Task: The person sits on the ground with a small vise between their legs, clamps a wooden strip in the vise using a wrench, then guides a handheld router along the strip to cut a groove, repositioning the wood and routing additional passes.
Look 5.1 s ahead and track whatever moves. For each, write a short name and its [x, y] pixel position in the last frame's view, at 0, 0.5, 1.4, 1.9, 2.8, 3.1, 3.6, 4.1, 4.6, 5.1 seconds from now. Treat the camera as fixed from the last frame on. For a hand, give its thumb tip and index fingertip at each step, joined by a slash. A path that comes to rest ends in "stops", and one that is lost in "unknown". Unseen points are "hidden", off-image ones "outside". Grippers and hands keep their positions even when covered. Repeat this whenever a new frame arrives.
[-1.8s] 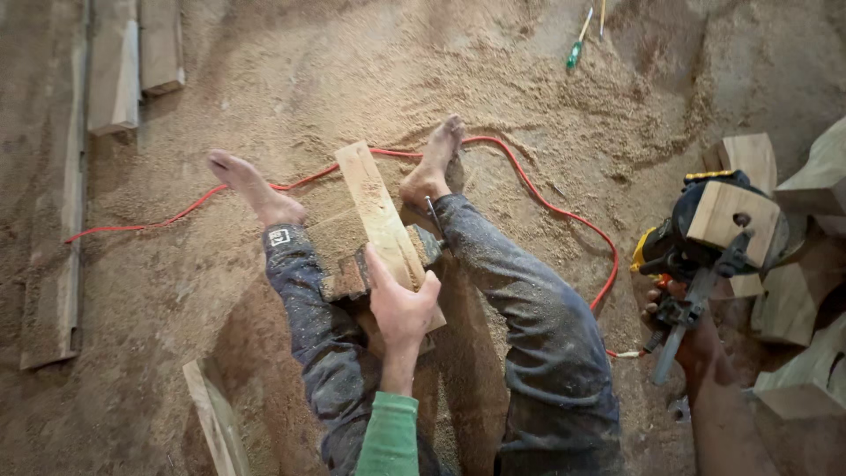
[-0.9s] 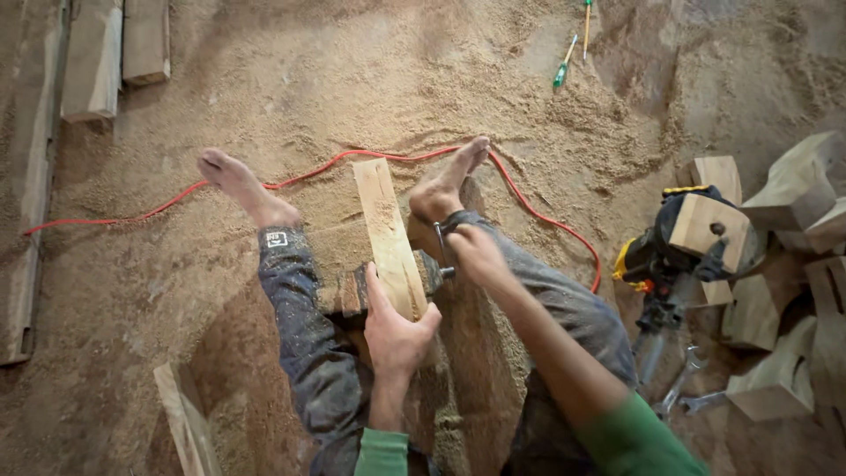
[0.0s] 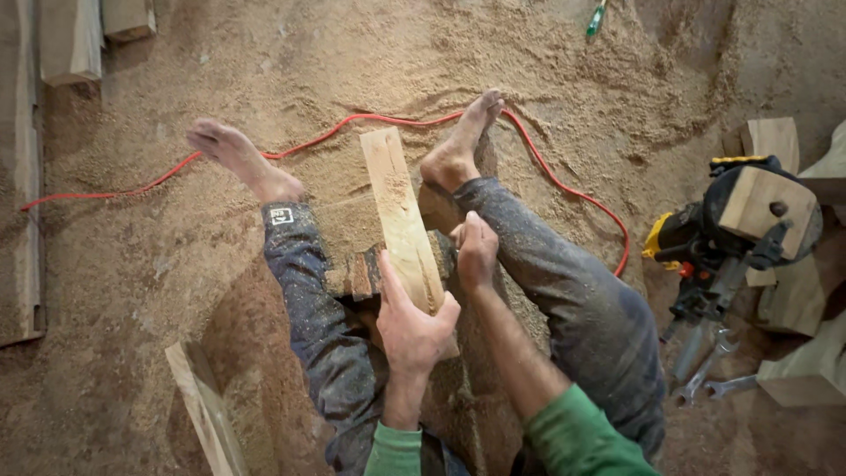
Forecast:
thin metal vise handle rod: [459, 241] [469, 256] [466, 257] [466, 252] [455, 214] [462, 207] [463, 241] [446, 239] [457, 228] [468, 260]
left hand: [449, 294]/[377, 250] [442, 297]/[375, 254] [445, 305]/[377, 257] [444, 307]/[379, 259] [447, 305]/[380, 258] [444, 307]/[378, 261] [443, 299]/[384, 262] [456, 316]/[414, 295] [454, 319]/[401, 296] [448, 313]/[396, 291]
right hand: [473, 216]/[461, 240] [466, 237]/[476, 226] [453, 261]/[446, 254] [457, 258]/[446, 263] [445, 217]/[440, 221] [462, 193]/[451, 215] [458, 230]/[453, 235] [434, 232]/[432, 222] [472, 226]/[457, 221] [466, 262]/[466, 253]

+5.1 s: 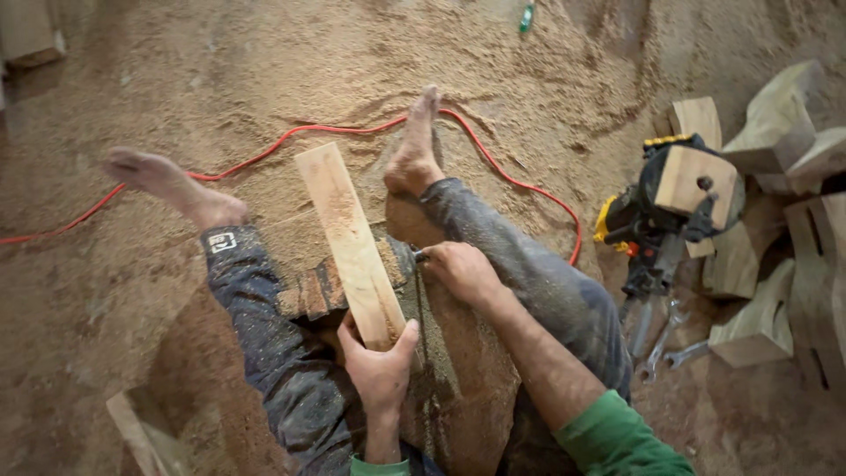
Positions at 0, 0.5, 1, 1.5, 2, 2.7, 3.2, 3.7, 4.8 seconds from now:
curved light wooden strip: [352, 247] [349, 250] [346, 247] [351, 250] [354, 249] [365, 247] [366, 244] [367, 242] [376, 239]
thin metal vise handle rod: [422, 264] [417, 263] [418, 262] [418, 253] [404, 212] [425, 244] [435, 257] [430, 250] [447, 254]
left hand: [411, 321]/[356, 305] [402, 327]/[349, 311] [404, 329]/[348, 313] [408, 327]/[353, 313] [413, 327]/[358, 310] [422, 319]/[363, 303] [422, 317]/[365, 301] [424, 313]/[364, 297] [433, 319]/[358, 284]
right hand: [426, 266]/[426, 257] [422, 261]/[425, 261] [419, 268]/[424, 263] [419, 253]/[421, 246] [399, 211]/[410, 211] [399, 210]/[402, 228] [432, 251]/[424, 264] [431, 247]/[428, 269] [443, 266]/[438, 268]

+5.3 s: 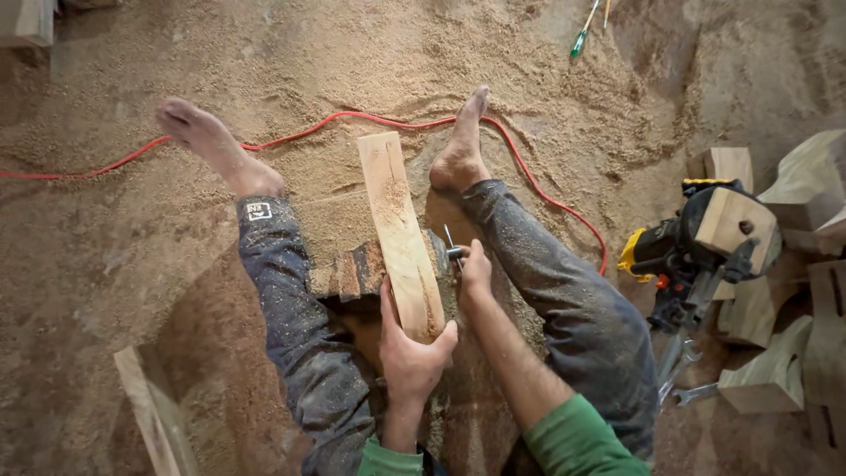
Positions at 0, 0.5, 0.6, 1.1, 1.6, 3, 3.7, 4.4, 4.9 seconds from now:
curved light wooden strip: [400, 238] [401, 240] [401, 239] [402, 238] [400, 234] [346, 231] [341, 266] [382, 272] [380, 259]
small metal vise on a board: [366, 267] [366, 267] [366, 267] [366, 267] [366, 267] [344, 209] [355, 238] [387, 255] [409, 248]
thin metal vise handle rod: [453, 249] [447, 231] [446, 239] [457, 261] [448, 243] [326, 299] [287, 284] [306, 256] [294, 249]
left hand: [452, 322]/[383, 278] [451, 324]/[384, 279] [451, 324]/[384, 279] [452, 322]/[384, 274] [443, 308]/[381, 281] [306, 290]/[290, 287] [280, 279]/[290, 276] [301, 235]/[305, 248] [293, 234]/[291, 223]
right hand: [475, 236]/[452, 245] [439, 217]/[435, 209] [436, 228]/[431, 220] [460, 277]/[452, 263] [446, 232]/[450, 258] [459, 263]/[454, 284] [348, 322]/[362, 284] [343, 300]/[371, 227] [357, 299]/[377, 217]

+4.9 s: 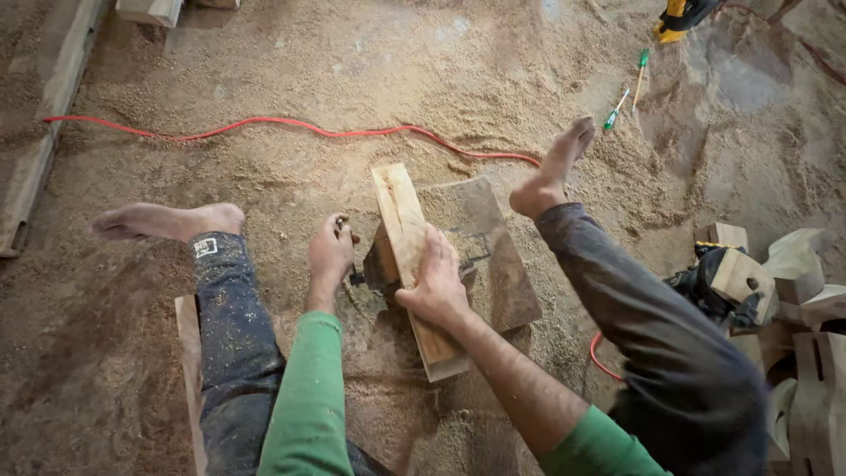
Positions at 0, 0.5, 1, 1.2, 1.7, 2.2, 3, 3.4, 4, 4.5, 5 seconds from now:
small metal vise on a board: [460, 254] [460, 253] [460, 253] [460, 253] [460, 253] [460, 253] [460, 253] [445, 252] [441, 261] [450, 261] [449, 251]
thin metal vise handle rod: [344, 241] [349, 253] [350, 255] [351, 256] [347, 243] [344, 270] [332, 310] [327, 325] [320, 377] stops
left hand: [347, 227]/[345, 218] [339, 200]/[351, 212] [342, 217]/[354, 212] [345, 214]/[360, 211] [335, 202]/[345, 215] [340, 243]/[352, 260] [322, 276]/[320, 286] [342, 304]/[331, 306] [358, 277]/[364, 282] [364, 274]/[342, 271] [441, 321]/[411, 285]
right hand: [403, 292]/[436, 222] [385, 250]/[427, 193] [384, 243]/[425, 189] [378, 248]/[428, 189] [381, 251]/[423, 191] [388, 256]/[418, 190] [395, 290]/[431, 222] [416, 332]/[451, 274] [507, 258]/[519, 259] [518, 279]/[529, 290] [696, 301]/[696, 275]

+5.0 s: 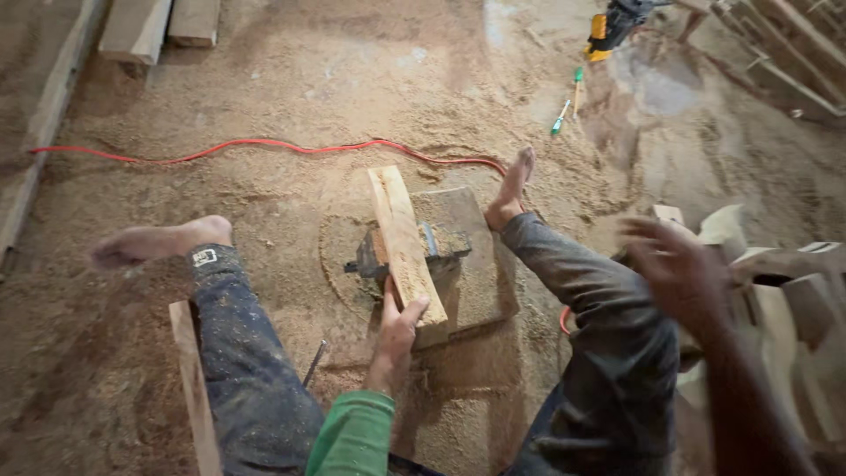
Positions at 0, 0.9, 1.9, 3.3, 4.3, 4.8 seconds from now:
curved light wooden strip: [406, 251] [396, 244] [387, 167] stops
yellow and black handheld router: [652, 258] [651, 266] [643, 276] [399, 239] stops
left hand: [423, 298]/[394, 275] [407, 287]/[376, 274] [371, 290]/[335, 288] [331, 233]/[337, 260] [323, 225]/[327, 262] [330, 235]/[326, 269]
right hand: [636, 256]/[634, 236] [439, 287]/[438, 294] [625, 297]/[620, 299] [487, 256]/[478, 244] [466, 254]/[469, 245] [475, 259]/[463, 247]

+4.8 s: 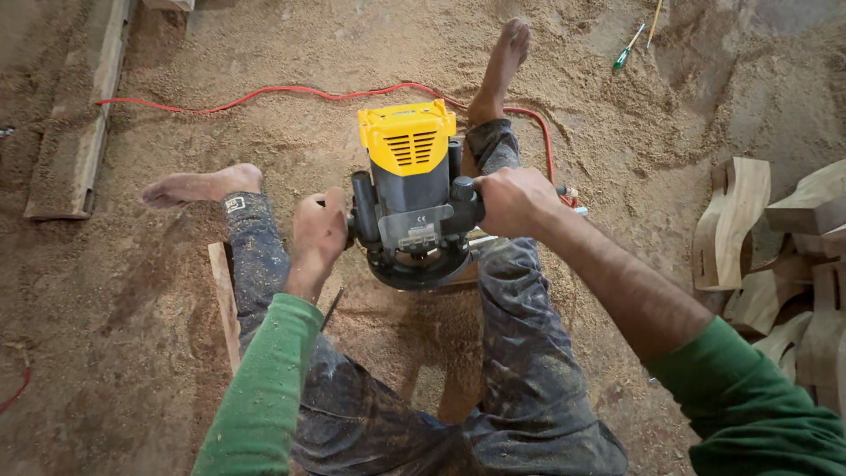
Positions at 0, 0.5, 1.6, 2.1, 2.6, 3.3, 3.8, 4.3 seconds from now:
yellow and black handheld router: [411, 192] [410, 202] [419, 204] [417, 201] [415, 193] [414, 185] [412, 176] [411, 173]
left hand: [336, 187]/[336, 221] [336, 205]/[342, 214] [338, 198]/[342, 213] [337, 193]/[340, 206] [338, 186]/[343, 198] [338, 176]/[342, 184] [335, 163]/[340, 171] [332, 154]/[336, 161]
right hand: [485, 217]/[476, 203] [485, 222]/[483, 207] [481, 214]/[494, 211] [499, 210]/[488, 196] [494, 205]/[490, 195] [486, 191]/[487, 182] [471, 193]/[480, 171] [489, 180]/[483, 168]

